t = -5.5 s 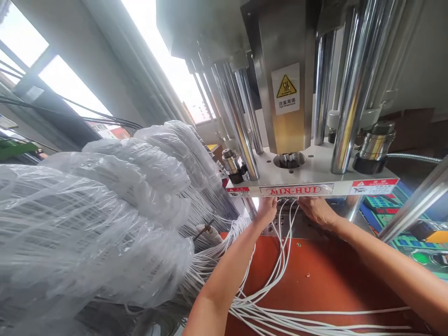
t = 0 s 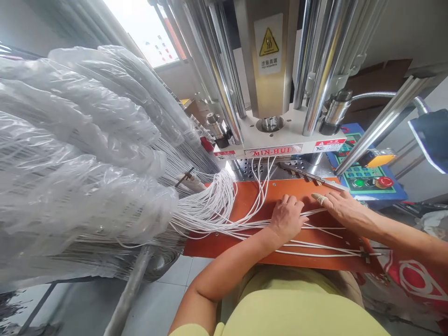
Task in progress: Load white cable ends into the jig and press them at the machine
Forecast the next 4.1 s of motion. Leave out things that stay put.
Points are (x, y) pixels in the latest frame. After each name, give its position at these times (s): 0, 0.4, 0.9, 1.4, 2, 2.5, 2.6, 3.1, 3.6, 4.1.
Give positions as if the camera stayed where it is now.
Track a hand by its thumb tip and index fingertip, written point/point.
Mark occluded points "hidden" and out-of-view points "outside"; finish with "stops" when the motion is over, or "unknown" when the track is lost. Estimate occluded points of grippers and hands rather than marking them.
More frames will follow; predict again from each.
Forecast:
dark metal jig bar: (309, 176) (309, 176) (309, 176) (309, 176) (309, 176) (309, 176) (309, 176) (306, 178) (309, 191) (307, 190)
bunch of white cables: (308, 222) (299, 231) (304, 225) (311, 225) (307, 234) (299, 232) (299, 231) (292, 228) (295, 235) (298, 235)
left hand: (309, 217)/(303, 209) (307, 238)/(300, 243) (315, 220)/(315, 229) (338, 208)/(328, 214) (330, 208)/(325, 218) (321, 203)/(316, 210) (317, 200)/(312, 208) (304, 196)/(300, 201) (313, 204)/(312, 211) (318, 209)/(311, 209)
right hand: (331, 204)/(314, 194) (313, 217)/(299, 214) (336, 187)/(319, 173) (341, 196)/(321, 188) (331, 202)/(316, 190) (323, 204)/(307, 187) (318, 205)/(304, 188) (325, 186)/(321, 188) (317, 207)/(312, 200) (314, 207)/(310, 204)

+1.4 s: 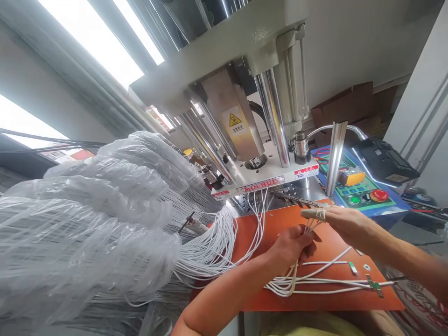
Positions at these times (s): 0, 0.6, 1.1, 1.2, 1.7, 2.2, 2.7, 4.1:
dark metal jig bar: (300, 201) (300, 201) (300, 201) (300, 201) (301, 202) (303, 217) (302, 217) (297, 213)
bunch of white cables: (297, 257) (299, 267) (294, 266) (293, 265) (289, 262) (292, 270) (296, 270) (291, 263)
left hand: (319, 234)/(317, 242) (317, 235)/(319, 246) (309, 230)/(310, 237) (305, 227)/(307, 235) (296, 224)/(297, 230) (305, 232)/(307, 239) (312, 236)/(306, 237) (287, 218)/(286, 214)
right hand: (324, 220)/(305, 215) (319, 227)/(302, 217) (312, 231)/(296, 215) (309, 232)/(295, 215) (320, 209)/(317, 211) (315, 233)/(309, 226) (311, 234)/(308, 231) (306, 234)/(306, 225)

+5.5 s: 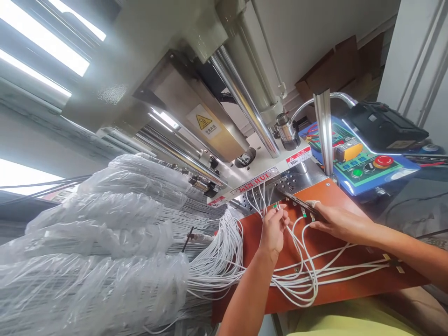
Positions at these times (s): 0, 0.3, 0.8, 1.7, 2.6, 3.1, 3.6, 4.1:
left hand: (284, 209)/(285, 208) (286, 208)/(286, 215) (297, 213)/(295, 217) (297, 209)/(295, 213) (289, 207)/(290, 210) (290, 207)/(290, 209) (295, 207)/(292, 214) (297, 210)/(289, 206)
right hand: (312, 224)/(311, 215) (312, 224)/(311, 215) (313, 223)/(313, 216) (313, 222)/(308, 211) (312, 222)/(308, 212) (312, 223)/(308, 212) (320, 227)/(311, 213) (322, 226)/(314, 210)

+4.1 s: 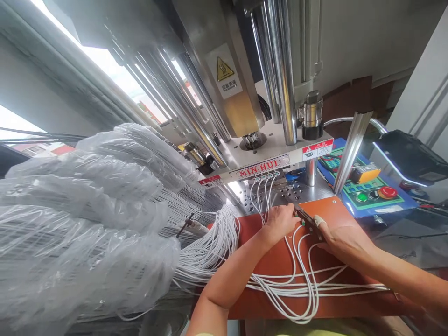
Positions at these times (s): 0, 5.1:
dark metal jig bar: (307, 220) (316, 230)
bunch of white cables: (301, 259) (304, 273)
right hand: (323, 240)/(318, 223) (332, 212)/(330, 214)

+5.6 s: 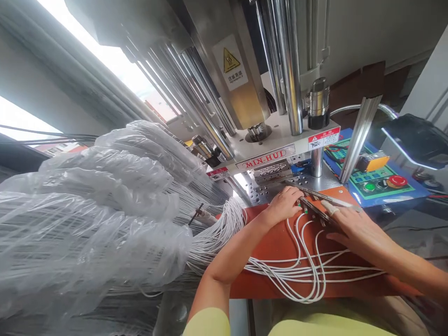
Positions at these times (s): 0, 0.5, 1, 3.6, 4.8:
dark metal jig bar: (313, 209) (308, 207) (306, 206) (262, 175) (263, 174)
bunch of white cables: (308, 249) (305, 246) (304, 245) (275, 207) (275, 207)
left hand: (301, 209)/(305, 197) (296, 207)/(300, 195) (295, 206)/(297, 197) (256, 184)/(258, 181) (257, 180)/(259, 174)
right hand: (329, 226)/(323, 204) (328, 221)/(324, 212) (326, 218)/(326, 214) (260, 171)/(259, 170) (260, 169)/(263, 165)

